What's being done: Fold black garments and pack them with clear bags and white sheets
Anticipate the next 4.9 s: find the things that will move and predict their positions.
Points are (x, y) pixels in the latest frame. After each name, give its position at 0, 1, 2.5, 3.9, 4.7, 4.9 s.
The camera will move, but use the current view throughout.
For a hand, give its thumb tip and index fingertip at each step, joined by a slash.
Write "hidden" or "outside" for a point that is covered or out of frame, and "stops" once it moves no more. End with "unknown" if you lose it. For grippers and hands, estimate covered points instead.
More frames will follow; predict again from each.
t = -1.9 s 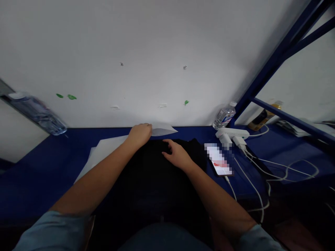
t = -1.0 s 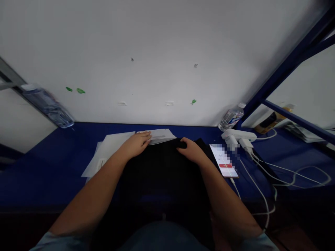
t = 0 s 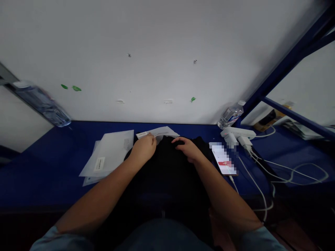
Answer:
left hand: (154, 137)/(154, 138) (157, 144)/(157, 138) (158, 142)/(159, 136) (154, 153)/(163, 148) (157, 152)/(163, 151) (157, 151)/(163, 152)
right hand: (176, 149)/(172, 142) (168, 148)/(171, 137) (171, 144)/(168, 137) (168, 147)/(165, 148) (162, 154)/(161, 152) (160, 153)/(160, 154)

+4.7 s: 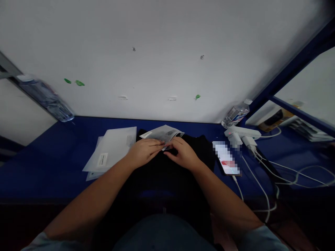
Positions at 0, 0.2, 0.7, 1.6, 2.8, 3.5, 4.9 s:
left hand: (160, 149)/(166, 149) (160, 149)/(166, 150) (159, 147)/(165, 147) (158, 144)/(164, 142) (159, 144)/(163, 142) (162, 146)/(163, 147) (162, 147)/(162, 150)
right hand: (165, 152)/(164, 149) (163, 151)/(163, 152) (170, 144)/(170, 148) (172, 143)/(174, 146) (169, 141)/(168, 143) (168, 143)/(167, 147) (165, 147)/(165, 148)

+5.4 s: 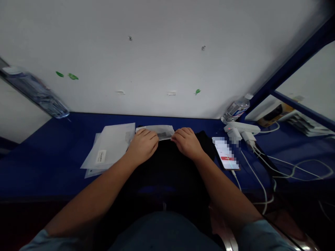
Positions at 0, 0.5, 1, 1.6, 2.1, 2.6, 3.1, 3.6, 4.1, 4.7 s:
frosted clear zip bag: (157, 132) (154, 133) (156, 130) (156, 119) stops
left hand: (158, 140)/(158, 143) (160, 140)/(158, 143) (149, 132)/(156, 126) (152, 124)/(158, 121) (151, 151)/(154, 139) (151, 157)/(152, 144) (148, 177)/(158, 165) (137, 171)/(148, 167) (131, 175)/(137, 172) (144, 130)/(144, 131)
right hand: (171, 138)/(171, 140) (175, 138)/(174, 140) (172, 145)/(173, 130) (171, 150)/(171, 133) (173, 150)/(172, 136) (177, 160)/(174, 146) (173, 183)/(166, 162) (209, 183)/(191, 166) (221, 179)/(216, 173) (205, 135)/(203, 135)

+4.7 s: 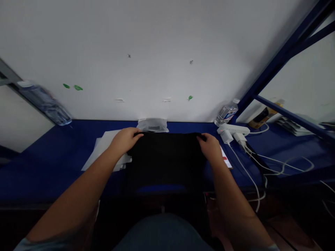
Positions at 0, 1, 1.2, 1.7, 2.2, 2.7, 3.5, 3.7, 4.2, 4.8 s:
left hand: (142, 134)/(142, 135) (150, 156)/(156, 147) (151, 157)/(157, 148) (147, 159)/(154, 148) (148, 160)/(153, 151) (149, 161)/(154, 151) (148, 159)/(153, 152) (148, 159)/(153, 151) (145, 155)/(150, 149) (147, 157)/(150, 150)
right hand: (198, 137)/(197, 137) (185, 154)/(176, 146) (194, 155)/(181, 146) (205, 157)/(201, 145) (204, 153)/(202, 146) (191, 146)/(189, 141) (167, 150)/(166, 138) (166, 155)/(164, 143) (176, 151)/(181, 151) (195, 148)/(200, 141)

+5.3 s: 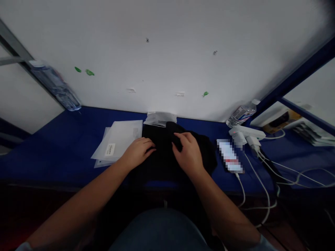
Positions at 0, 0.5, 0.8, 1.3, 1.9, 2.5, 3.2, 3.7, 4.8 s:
frosted clear zip bag: (120, 139) (120, 139) (120, 139) (120, 139) (120, 139) (119, 136) (155, 131) (153, 133) (151, 133)
left hand: (155, 149)/(155, 148) (151, 147)/(155, 144) (164, 149)/(169, 136) (166, 154)/(169, 139) (158, 144)/(156, 129) (138, 138)/(135, 140) (161, 140)/(158, 146) (159, 148)/(164, 137) (158, 140)/(163, 133)
right hand: (175, 143)/(174, 133) (166, 146)/(164, 133) (167, 150)/(167, 135) (169, 154)/(171, 136) (170, 161)/(166, 139) (170, 157)/(164, 144) (183, 151)/(178, 140) (182, 147)/(179, 142) (170, 147)/(168, 144)

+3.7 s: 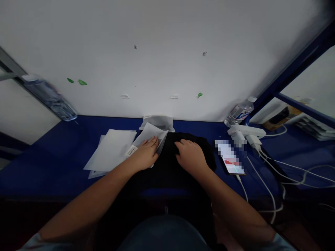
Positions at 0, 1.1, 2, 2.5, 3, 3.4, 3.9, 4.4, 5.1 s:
frosted clear zip bag: (148, 139) (146, 139) (147, 140) (147, 139) (146, 137) (146, 140) (146, 136) (146, 136) (141, 139)
left hand: (155, 153)/(161, 141) (154, 145)/(159, 138) (160, 147)/(161, 138) (161, 142)/(163, 134) (161, 142)/(163, 134) (160, 145)/(159, 134) (158, 142)/(160, 131) stops
right hand: (178, 152)/(176, 146) (166, 152)/(165, 149) (175, 137)/(179, 137) (173, 143)/(168, 138) (170, 141)/(168, 137) (173, 139)/(177, 136) (174, 141)/(172, 134) (173, 139)/(174, 131) (165, 147)/(163, 141)

